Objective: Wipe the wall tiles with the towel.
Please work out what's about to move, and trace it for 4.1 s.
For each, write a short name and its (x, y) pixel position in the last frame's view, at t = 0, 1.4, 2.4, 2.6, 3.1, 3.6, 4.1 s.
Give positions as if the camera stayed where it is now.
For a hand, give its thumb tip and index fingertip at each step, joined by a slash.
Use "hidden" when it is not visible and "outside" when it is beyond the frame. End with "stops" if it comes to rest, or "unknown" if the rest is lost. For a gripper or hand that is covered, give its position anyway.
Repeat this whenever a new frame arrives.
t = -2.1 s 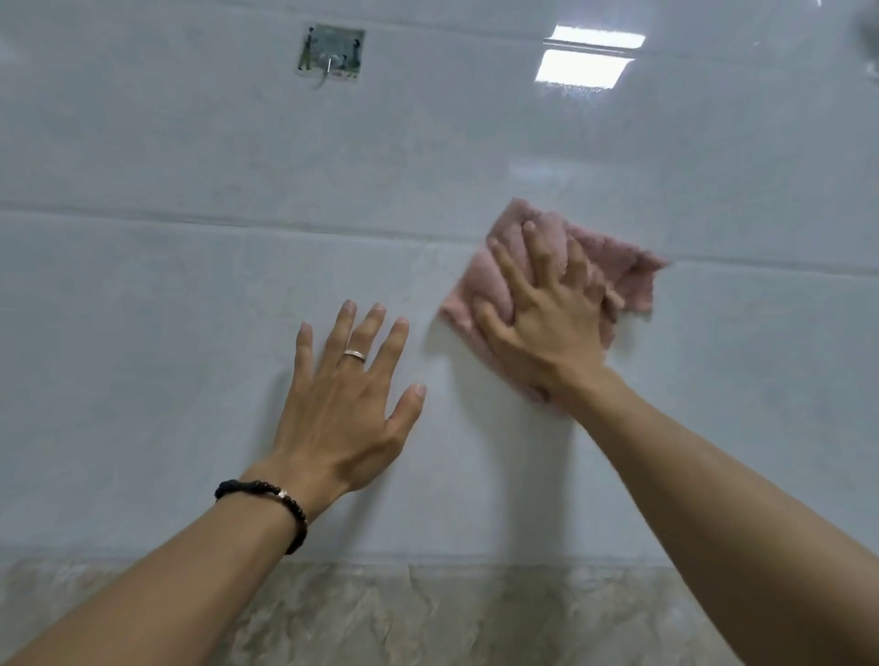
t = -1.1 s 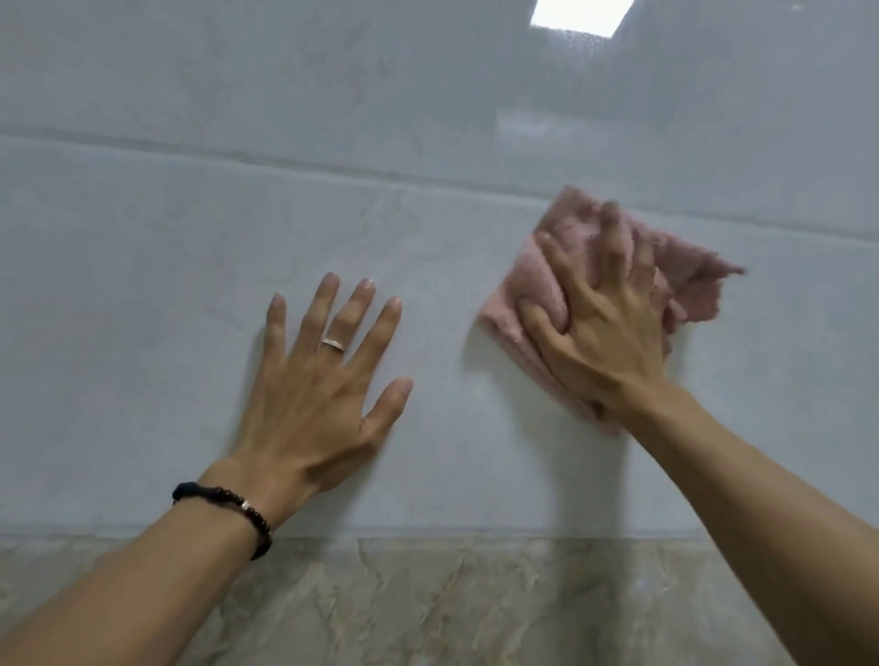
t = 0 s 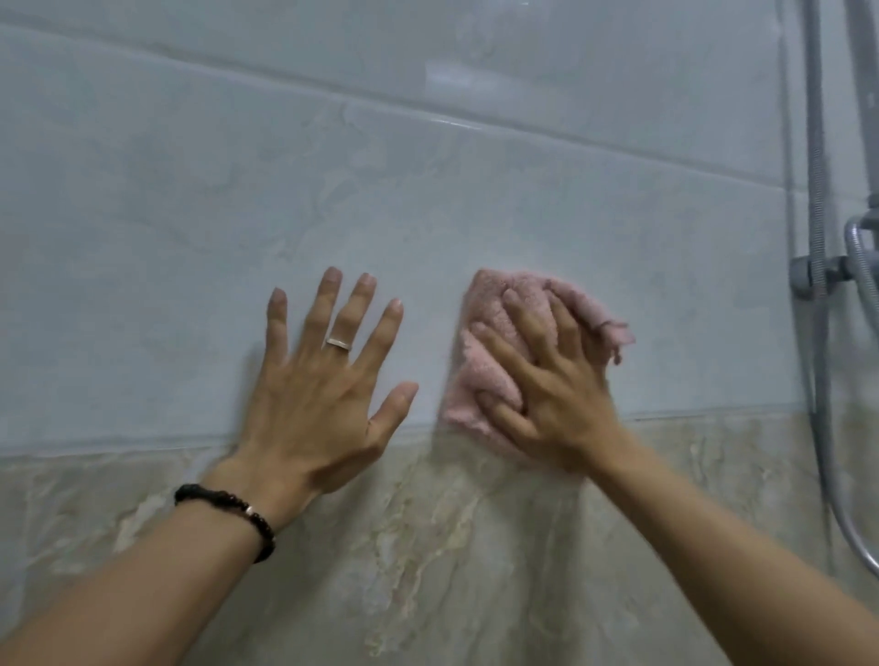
pink towel: (532, 361) (600, 214) (654, 293) (669, 279) (623, 360) (713, 319) (727, 370)
left hand: (410, 381)/(390, 307) (534, 296)/(492, 235) (583, 348)/(545, 294) (578, 364)/(535, 305) (572, 376)/(515, 314) (647, 369)/(601, 312) (674, 382)/(630, 332)
right hand: (484, 377)/(483, 314) (558, 221)/(557, 160) (614, 315)/(606, 257) (608, 283)/(623, 224) (580, 381)/(577, 321) (660, 323)/(668, 271) (665, 385)/(680, 322)

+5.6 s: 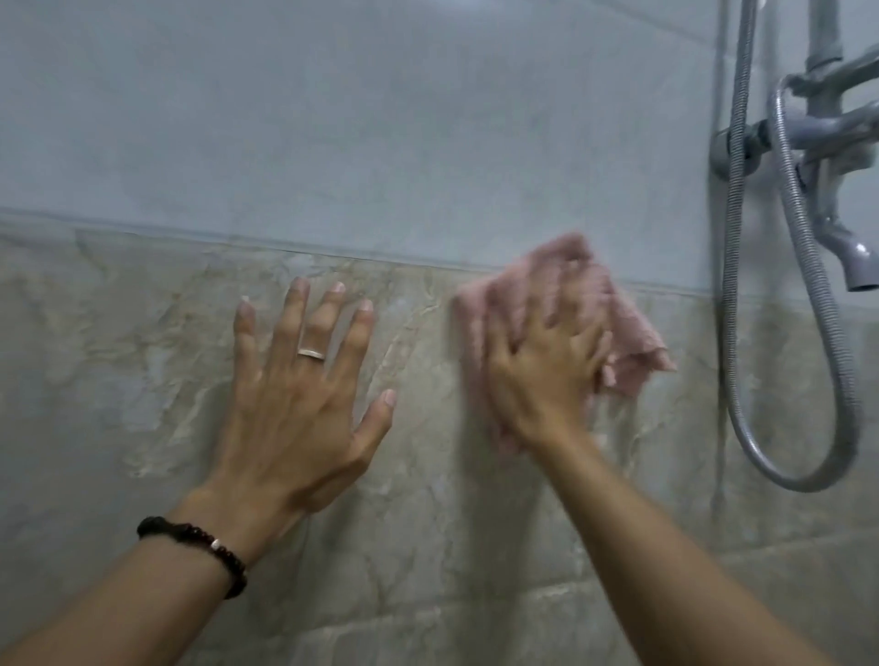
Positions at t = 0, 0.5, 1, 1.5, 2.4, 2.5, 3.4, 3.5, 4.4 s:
pink towel: (556, 330) (515, 408) (558, 449) (545, 496) (406, 549) (428, 537) (433, 308) (387, 316) (334, 514)
left hand: (387, 393)/(360, 313) (365, 498)/(341, 410) (340, 544)/(318, 446) (317, 619)/(298, 511) (236, 643)/(222, 528) (228, 634)/(215, 520) (168, 562)/(146, 457) (144, 545)/(117, 439) (109, 658)/(85, 535)
right hand: (491, 303)/(541, 253) (458, 417)/(462, 359) (493, 454)/(502, 393) (480, 477)/(528, 429) (315, 570)/(343, 495) (348, 558)/(370, 473) (351, 294)/(384, 227) (289, 302)/(334, 228) (264, 559)/(251, 486)

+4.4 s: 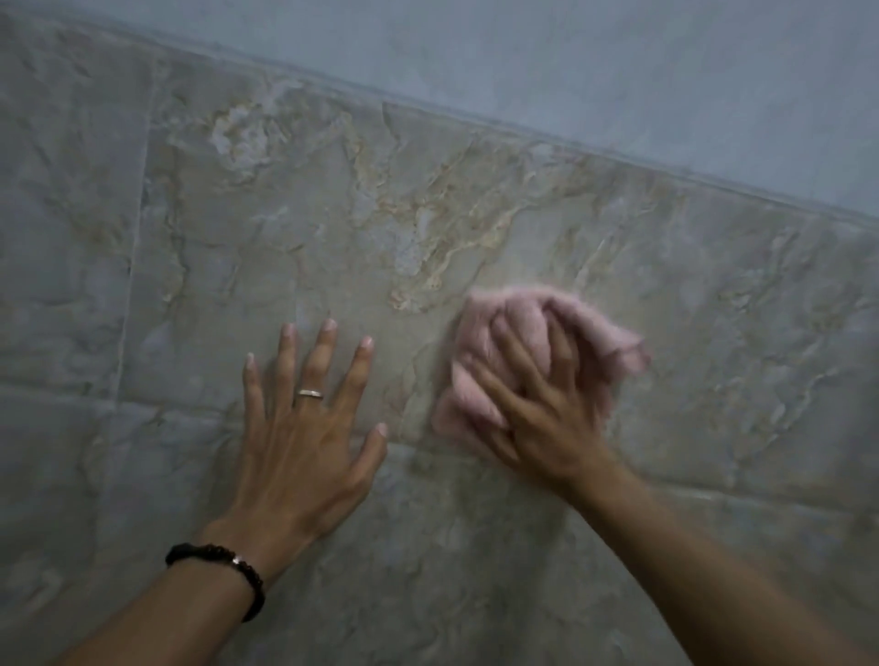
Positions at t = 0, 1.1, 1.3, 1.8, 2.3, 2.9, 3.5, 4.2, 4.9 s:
pink towel: (533, 373) (483, 305) (403, 381) (432, 275) (431, 187) (371, 169) (221, 162) (271, 294) (255, 332)
left hand: (381, 427)/(363, 342) (316, 424)/(276, 342) (284, 428)/(259, 340) (226, 374)/(206, 289) (235, 374)/(213, 295) (187, 326)/(157, 239) (167, 329)/(161, 274) (162, 406)/(131, 324) (131, 416)/(72, 329)
right hand: (470, 397)/(468, 339) (400, 313)/(438, 240) (354, 424)/(348, 349) (365, 273)/(404, 205) (329, 180)/(377, 112) (295, 183)/(308, 110) (144, 200)/(141, 132) (218, 333)/(190, 266) (179, 364)/(175, 287)

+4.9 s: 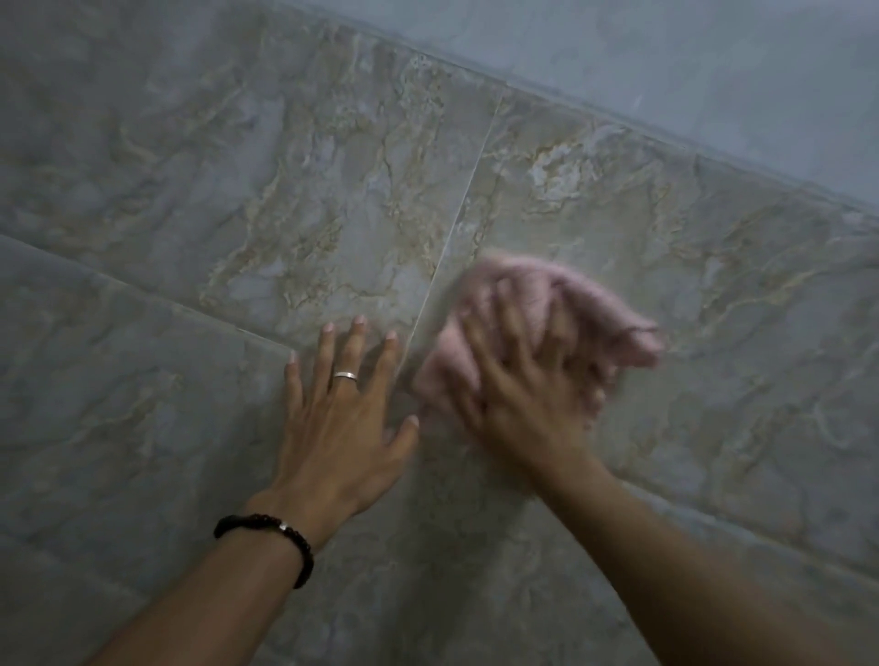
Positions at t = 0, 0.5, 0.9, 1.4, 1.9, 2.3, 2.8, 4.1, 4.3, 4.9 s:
pink towel: (530, 350) (464, 355) (413, 335) (478, 194) (467, 165) (406, 160) (384, 150) (333, 232) (230, 267) (283, 156)
left hand: (417, 406)/(386, 320) (358, 386)/(338, 309) (303, 343)/(292, 277) (308, 318)/(297, 257) (314, 246)/(291, 184) (277, 255)/(270, 194) (194, 252)/(192, 193) (112, 271)/(98, 207) (116, 273)/(95, 203) (95, 257)/(113, 219)
right hand: (450, 366)/(466, 297) (400, 383)/(405, 316) (349, 361)/(357, 294) (399, 204)/(423, 142) (383, 179)/(399, 117) (335, 173)/(346, 111) (324, 167)/(344, 108) (269, 234)/(308, 178) (161, 286)/(182, 227) (225, 167)/(248, 104)

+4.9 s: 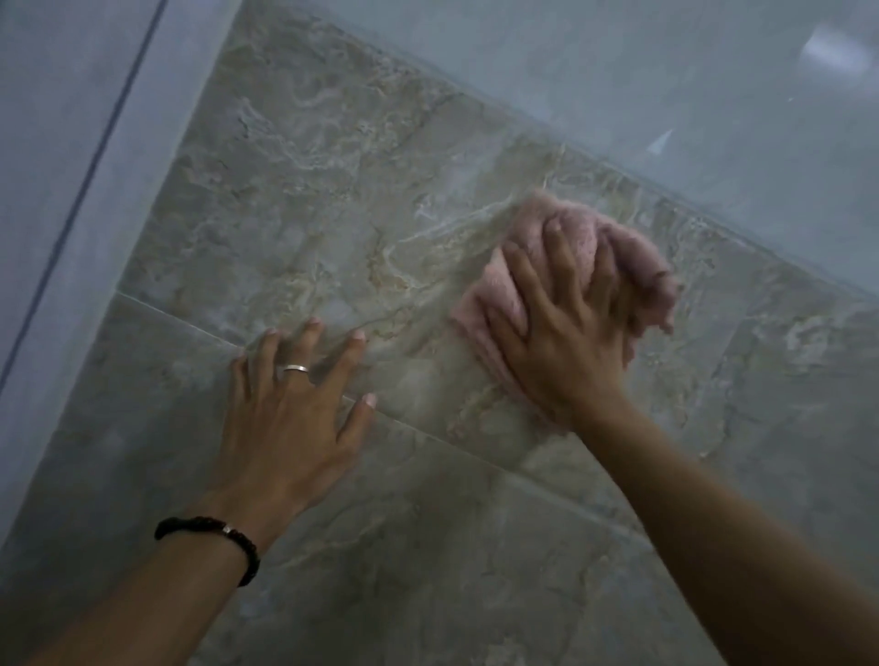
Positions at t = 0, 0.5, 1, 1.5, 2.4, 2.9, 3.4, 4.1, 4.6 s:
pink towel: (563, 302) (593, 253) (491, 233) (535, 189) (440, 303) (363, 333) (388, 247) (398, 171) (386, 128)
left hand: (368, 393)/(356, 336) (408, 312)/(398, 241) (378, 298)/(365, 244) (330, 307)/(315, 234) (276, 363)/(266, 295) (234, 361)/(229, 291) (238, 309)/(226, 237) (286, 223)/(285, 171) (184, 112)/outside
right hand: (494, 302)/(519, 240) (505, 239)/(545, 185) (431, 253)/(433, 189) (462, 190)/(488, 123) (345, 312)/(372, 246) (280, 366)/(289, 301) (326, 285)/(331, 200) (324, 187)/(335, 132) (317, 132)/(336, 64)

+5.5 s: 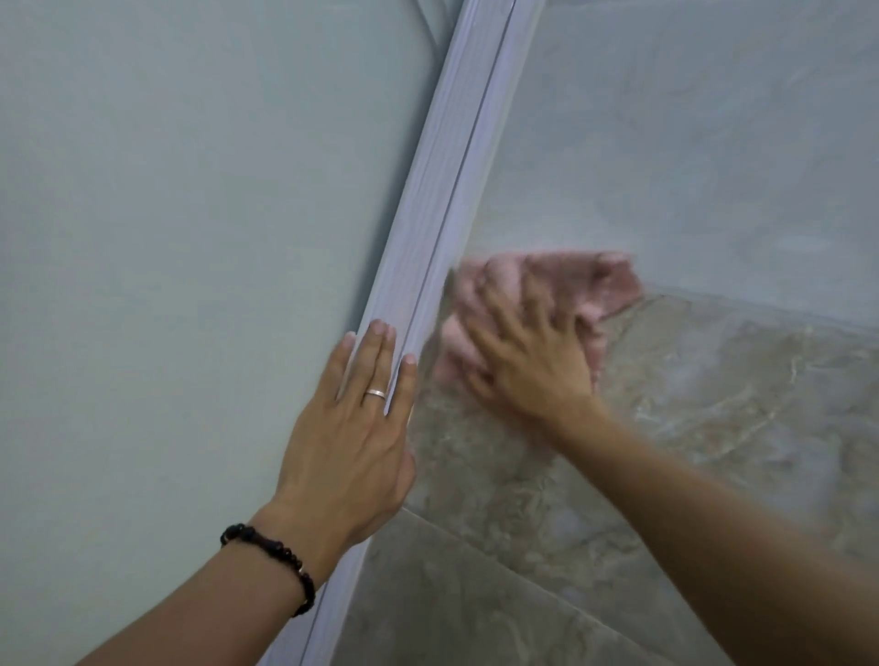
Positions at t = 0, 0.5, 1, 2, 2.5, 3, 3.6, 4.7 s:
pink towel: (533, 330) (481, 409) (619, 389) (516, 555) (507, 556) (488, 533) (593, 647) outside
left hand: (405, 440)/(398, 351) (393, 499)/(374, 410) (399, 513)/(387, 428) (375, 614)/(355, 516) (338, 650)/(338, 548) outside/(334, 573) outside/(442, 584) outside
right hand: (458, 360)/(468, 297) (429, 446)/(431, 385) (542, 404)/(552, 345) (471, 594)/(459, 517) (457, 575)/(452, 511) (411, 563)/(420, 496) outside/(525, 596) outside

